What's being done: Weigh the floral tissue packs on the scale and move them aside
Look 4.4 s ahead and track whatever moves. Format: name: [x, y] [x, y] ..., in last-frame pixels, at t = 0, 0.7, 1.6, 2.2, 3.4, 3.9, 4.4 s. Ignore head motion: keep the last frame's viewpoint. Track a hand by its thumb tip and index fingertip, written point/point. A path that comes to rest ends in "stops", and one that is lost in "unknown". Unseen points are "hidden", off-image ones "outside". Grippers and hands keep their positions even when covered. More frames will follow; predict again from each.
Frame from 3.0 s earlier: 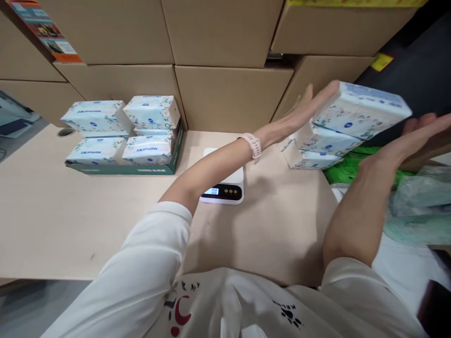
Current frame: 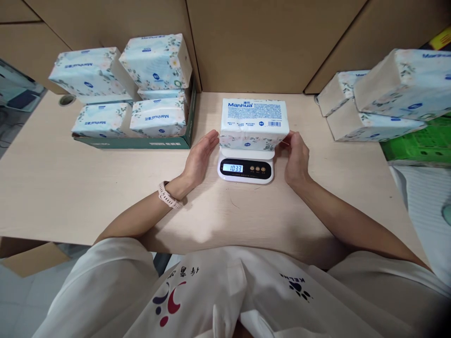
floral tissue pack with barcode side up: [254, 124] [254, 124] [254, 124] [238, 81] [144, 85] stops
floral tissue pack: [405, 84] [405, 84] [405, 84] [405, 84] [405, 84] [418, 72] [263, 106]
left hand: [209, 134]/[219, 130] [208, 136]/[218, 131] [207, 135]/[208, 137] [205, 116]/[193, 77] [241, 53]/[255, 23] unknown
right hand: [296, 131]/[276, 133] [295, 130]/[276, 133] [307, 133]/[287, 142] [268, 129]/[270, 96] unknown

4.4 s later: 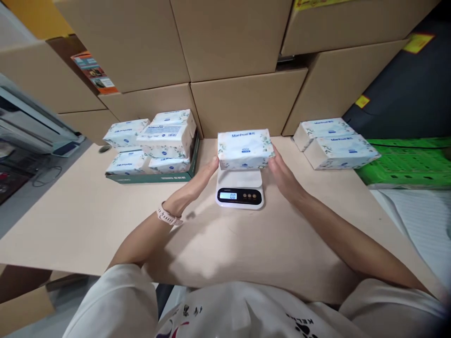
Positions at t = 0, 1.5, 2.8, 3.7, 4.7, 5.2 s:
floral tissue pack: [245, 149] [241, 160] [241, 160] [241, 160] [241, 160] [185, 105]
left hand: [220, 155]/[236, 152] [200, 169]/[206, 163] [202, 169]/[205, 164] [205, 170]/[213, 163] [210, 169]/[218, 159] [170, 159]/[150, 121]
right hand: [268, 156]/[261, 138] [278, 166]/[268, 161] [281, 164]/[267, 160] [277, 167]/[265, 161] [273, 168]/[264, 163] [215, 154]/[214, 129]

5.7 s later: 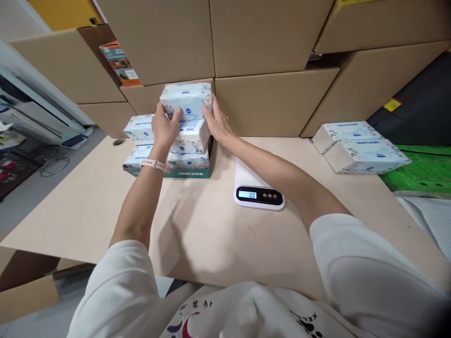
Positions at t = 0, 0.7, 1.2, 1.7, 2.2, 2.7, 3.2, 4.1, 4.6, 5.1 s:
floral tissue pack: [366, 156] [366, 156] [354, 157] [269, 157] [263, 160] stops
left hand: [185, 101]/[175, 101] [297, 121]/[299, 113] unknown
right hand: [196, 101]/[204, 89] outside/[428, 134] [403, 150]/[364, 148] [298, 161]/[286, 149] [305, 168]/[290, 162] [302, 168]/[287, 163] [301, 168]/[287, 165] [301, 169]/[288, 167] [303, 170]/[289, 167] [280, 176]/[278, 156]

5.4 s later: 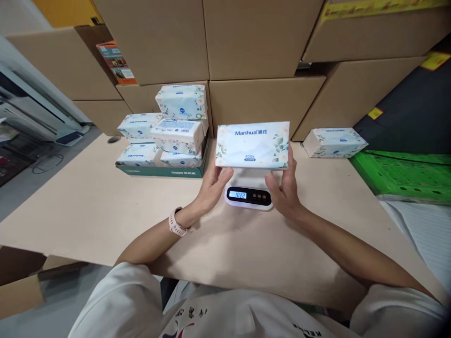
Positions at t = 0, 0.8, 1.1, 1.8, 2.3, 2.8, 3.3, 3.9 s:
floral tissue pack: [252, 146] [168, 114] stops
floral tissue pack: [335, 143] [335, 143] [335, 143] [316, 151] [266, 154] [252, 161] stops
left hand: [237, 166]/[233, 143] [167, 121]/[136, 106] [195, 123]/[171, 87] unknown
right hand: [264, 175]/[281, 141] [198, 144]/[196, 121] [326, 139]/[333, 130] [367, 139]/[340, 142] [287, 134]/[279, 123] [291, 138]/[276, 139] [297, 148]/[282, 151] [299, 147]/[280, 152]

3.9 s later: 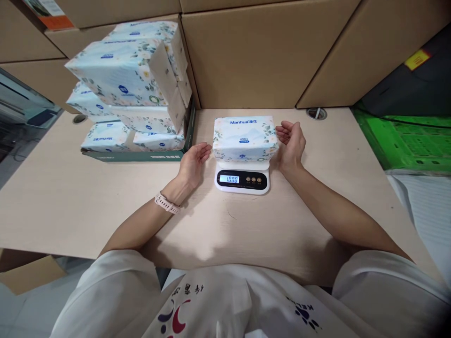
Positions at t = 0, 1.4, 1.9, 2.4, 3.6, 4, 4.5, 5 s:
floral tissue pack: [120, 72] [120, 72] [120, 72] [120, 72] [132, 60] [240, 132] [241, 138] [241, 138]
floral tissue pack: [245, 139] [245, 139] [222, 112] [7, 106] [84, 127] stops
left hand: [202, 145]/[206, 144] [209, 145]/[214, 142] [185, 161]/[166, 99] outside [82, 63]/[108, 65] [223, 149]/[215, 117] [206, 141]/[225, 133] unknown
right hand: [305, 116]/[280, 124] [294, 133]/[272, 142] [254, 171]/[261, 135] [104, 163]/[86, 129] [179, 92]/[180, 56] [264, 159]/[269, 126] [280, 150]/[274, 136] [278, 150]/[273, 137]

